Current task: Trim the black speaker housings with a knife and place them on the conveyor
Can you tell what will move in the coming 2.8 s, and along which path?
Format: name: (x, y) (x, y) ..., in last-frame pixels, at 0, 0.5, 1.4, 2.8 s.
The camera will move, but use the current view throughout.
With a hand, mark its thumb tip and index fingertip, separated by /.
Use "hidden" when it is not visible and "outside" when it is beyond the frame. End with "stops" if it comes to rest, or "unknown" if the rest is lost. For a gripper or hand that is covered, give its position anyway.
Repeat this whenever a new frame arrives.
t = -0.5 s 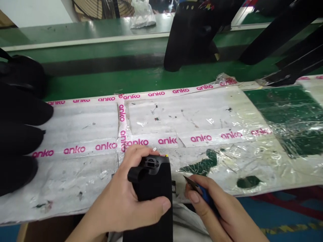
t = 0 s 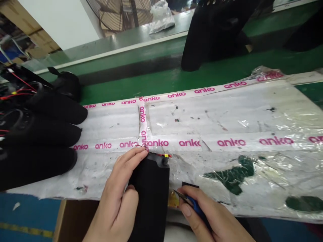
black speaker housing: (149, 198) (164, 203) (205, 206) hidden
left hand: (133, 183)/(150, 156) (180, 205)/(163, 155) (204, 208)/(200, 162) unknown

